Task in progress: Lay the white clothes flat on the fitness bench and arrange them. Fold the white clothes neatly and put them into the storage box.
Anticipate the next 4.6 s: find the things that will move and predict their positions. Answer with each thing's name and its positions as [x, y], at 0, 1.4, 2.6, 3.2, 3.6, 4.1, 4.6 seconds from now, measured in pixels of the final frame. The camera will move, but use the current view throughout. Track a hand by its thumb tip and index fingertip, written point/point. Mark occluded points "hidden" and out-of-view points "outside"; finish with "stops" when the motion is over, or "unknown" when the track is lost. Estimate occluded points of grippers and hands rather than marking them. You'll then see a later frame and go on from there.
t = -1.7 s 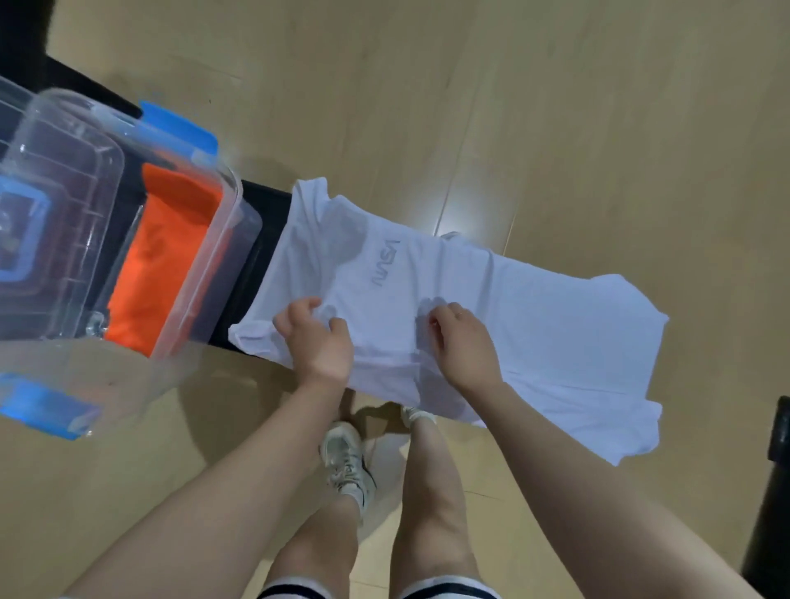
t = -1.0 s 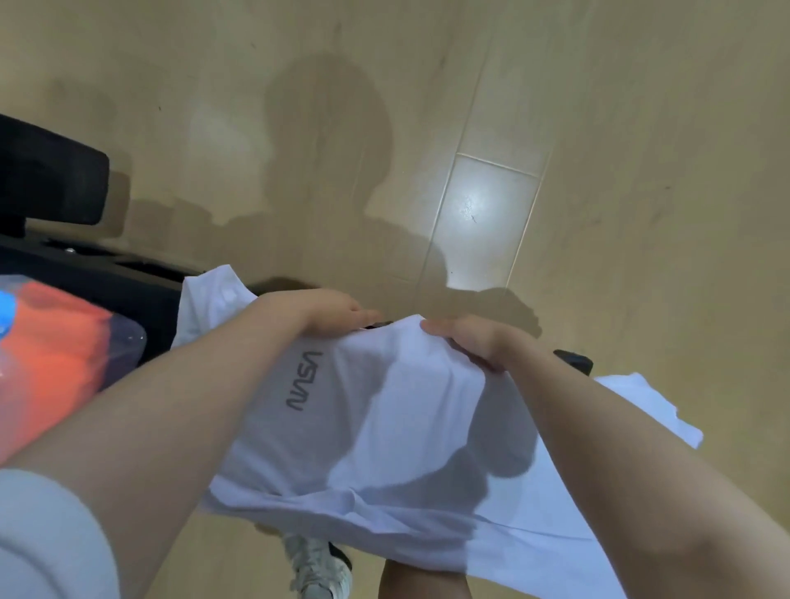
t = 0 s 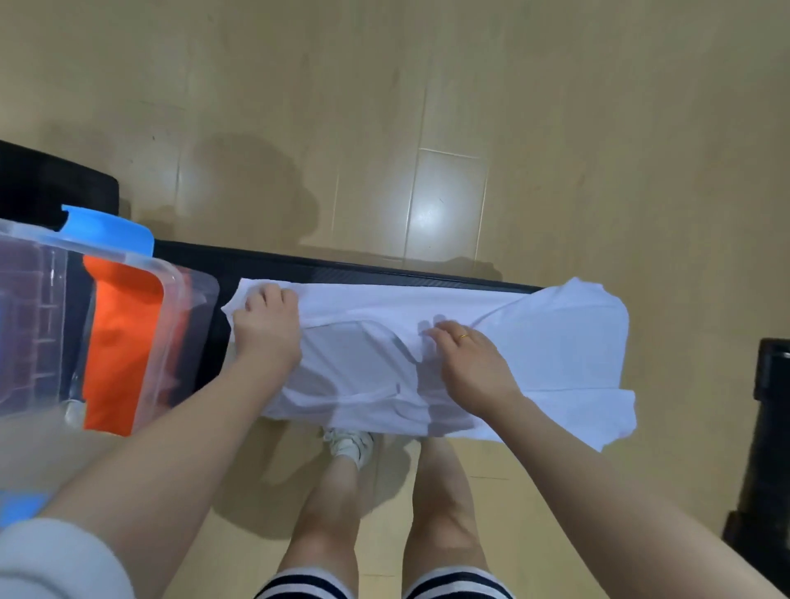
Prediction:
white T-shirt: [432, 358] [479, 364] [481, 368] [462, 368] [429, 358] [401, 337] [383, 374]
left hand: [275, 330]/[277, 300] [497, 354]/[522, 337] [545, 308]/[528, 309] [409, 303]/[403, 288] [302, 309]/[314, 294] [278, 312]/[258, 276] [211, 404]/[204, 396]
right hand: [456, 360]/[436, 332] [669, 336]/[679, 337] [646, 338]/[657, 345] [502, 324]/[488, 310] [454, 287]/[451, 290] [344, 304]/[360, 271] [272, 258]/[273, 240]

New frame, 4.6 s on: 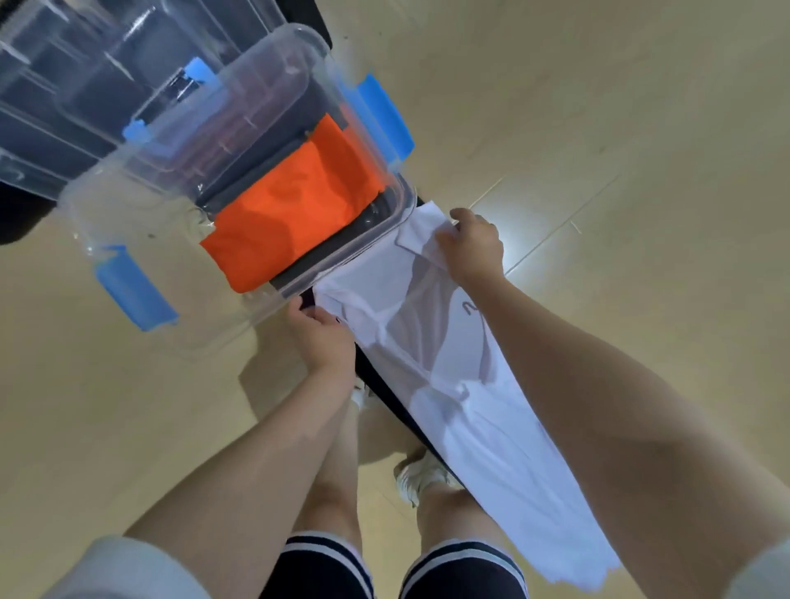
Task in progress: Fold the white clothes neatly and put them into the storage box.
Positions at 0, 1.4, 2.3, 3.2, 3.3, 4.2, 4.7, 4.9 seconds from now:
white T-shirt: [463, 395] [450, 443] [461, 406] [453, 385] [452, 385] [483, 438] [431, 365] [425, 356]
left hand: [315, 307]/[305, 293] [254, 280]/[238, 283] [421, 443]/[412, 422] [466, 471]/[461, 466] [478, 484]/[471, 480] [465, 522]/[468, 535] [346, 360]/[351, 360] [371, 365]/[359, 365]
right hand: [446, 231]/[451, 215] [432, 175]/[414, 177] [530, 378]/[515, 375] [585, 433]/[580, 414] [597, 443]/[595, 421] [605, 444]/[610, 459] [478, 285]/[476, 296] [464, 287]/[466, 278]

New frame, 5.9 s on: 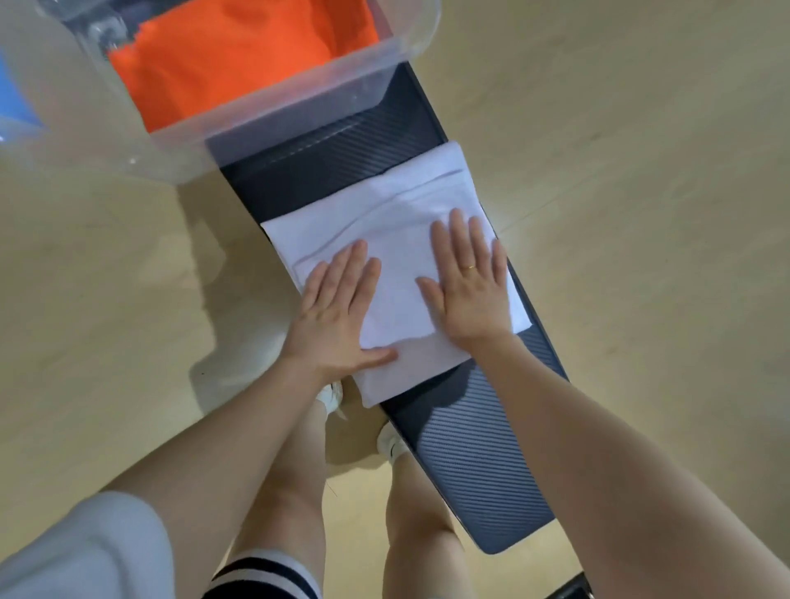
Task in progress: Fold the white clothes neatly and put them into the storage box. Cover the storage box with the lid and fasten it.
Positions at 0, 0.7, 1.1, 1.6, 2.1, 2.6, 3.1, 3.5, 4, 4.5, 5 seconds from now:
white T-shirt: [397, 272] [399, 280] [435, 333] [412, 274] [390, 273] [404, 270] [398, 278] [404, 280] outside outside [236, 32]
left hand: [393, 343]/[367, 255] [371, 370]/[374, 389] [381, 411]/[364, 425] [344, 264]/[331, 274] [304, 259]/[287, 233] [359, 301]/[344, 244] [325, 286]/[315, 300] [318, 284]/[316, 282] outside [111, 29]/[117, 30] outside
right hand: [423, 273]/[440, 228] [502, 321]/[514, 338] [548, 359]/[566, 355] [489, 222]/[483, 215] [472, 204]/[480, 174] [449, 234]/[463, 191] [484, 248]/[494, 233] [489, 267]/[504, 281] outside outside outside

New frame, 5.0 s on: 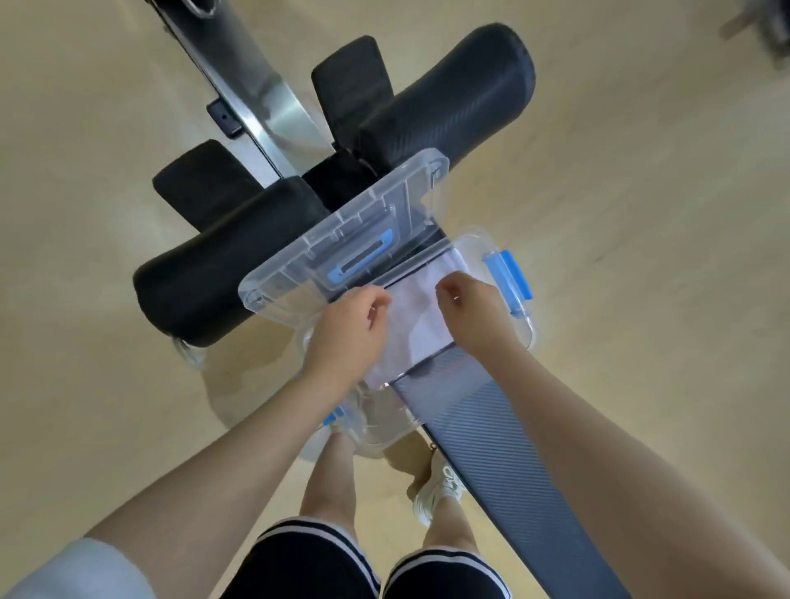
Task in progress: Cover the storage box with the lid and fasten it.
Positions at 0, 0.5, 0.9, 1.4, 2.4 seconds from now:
clear lid with blue handle: [351, 242] [372, 236] [415, 308] [412, 326] [414, 334]
left hand: [377, 301]/[385, 288] [345, 228]/[336, 228] [450, 390]/[433, 362] [449, 401]/[478, 352] [335, 385]/[305, 391]
right hand: [447, 284]/[444, 292] [428, 261]/[414, 264] [554, 300]/[533, 302] [526, 303]/[541, 281] [475, 358]/[462, 312]

